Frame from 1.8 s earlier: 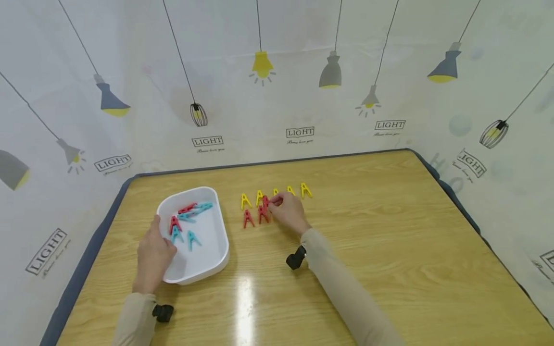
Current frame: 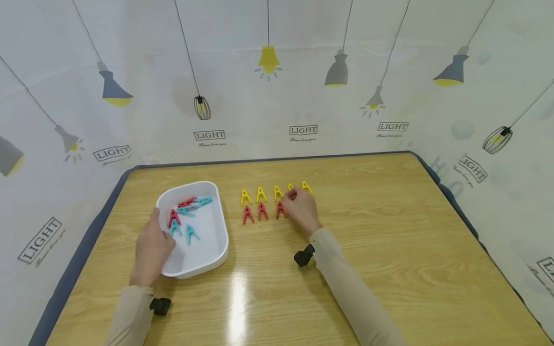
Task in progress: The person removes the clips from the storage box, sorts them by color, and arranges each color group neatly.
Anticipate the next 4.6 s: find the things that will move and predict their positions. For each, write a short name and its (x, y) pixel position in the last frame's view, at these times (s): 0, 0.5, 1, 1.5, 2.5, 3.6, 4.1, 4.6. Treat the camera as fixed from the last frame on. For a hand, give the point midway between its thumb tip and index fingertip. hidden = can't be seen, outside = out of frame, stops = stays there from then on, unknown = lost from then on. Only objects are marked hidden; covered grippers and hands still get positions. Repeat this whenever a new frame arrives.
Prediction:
right hand: (285, 197) (268, 190) (244, 187) (224, 187) (184, 192) (185, 218) stops

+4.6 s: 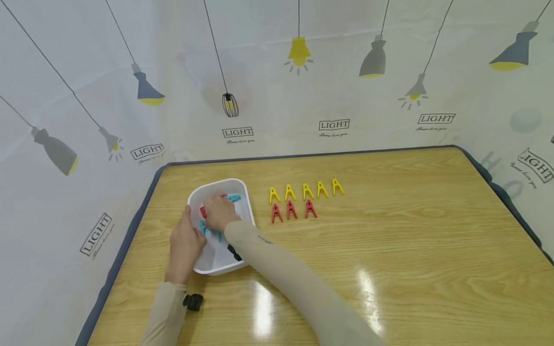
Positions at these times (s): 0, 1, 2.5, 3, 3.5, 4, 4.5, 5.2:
red clothespin: (203, 212) hidden (205, 200) (213, 196) (228, 192) (246, 189) (263, 188) (289, 189)
right hand: (214, 215) (213, 211) (215, 201) (222, 196) (236, 192) (253, 188) (268, 186) (293, 188)

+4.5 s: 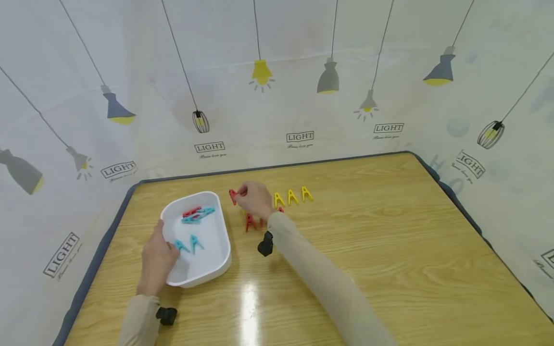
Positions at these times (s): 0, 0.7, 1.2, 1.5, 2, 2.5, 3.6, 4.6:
red clothespin: (234, 196) (259, 196) (284, 203) (291, 206) (295, 211) stops
right hand: (240, 195) (264, 195) (289, 203) (295, 205) (299, 209) (299, 209) (302, 198) (268, 182)

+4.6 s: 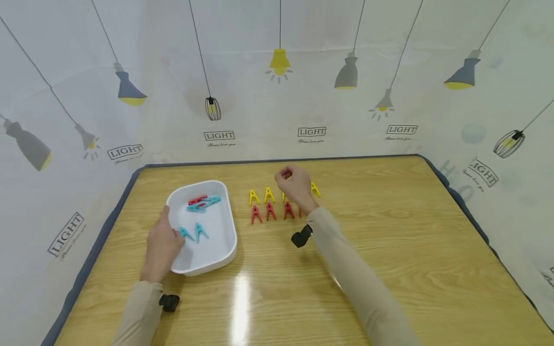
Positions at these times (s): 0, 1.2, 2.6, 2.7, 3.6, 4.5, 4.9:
right hand: (279, 177) (207, 179) (208, 203) (208, 202) (200, 203) (206, 199) (205, 199)

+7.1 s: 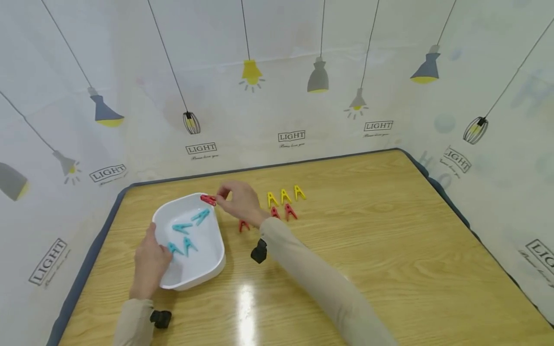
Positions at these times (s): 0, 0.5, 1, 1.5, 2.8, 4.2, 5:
red clothespin: (209, 200) (236, 199) (260, 197) (289, 200) (304, 208) stops
right hand: (221, 197) (246, 197) (270, 197) (296, 202) (309, 206) (197, 212) (191, 222)

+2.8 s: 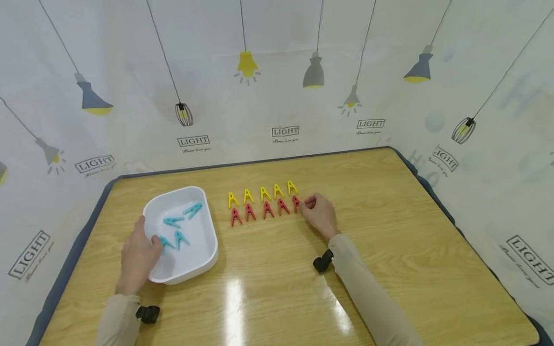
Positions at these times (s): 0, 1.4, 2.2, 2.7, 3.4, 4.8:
light blue clothespin: (180, 238) (180, 238) (180, 238) (180, 238) (185, 239) (173, 210)
right hand: (302, 202) (189, 206) (182, 216) (183, 217) (184, 229) (186, 209)

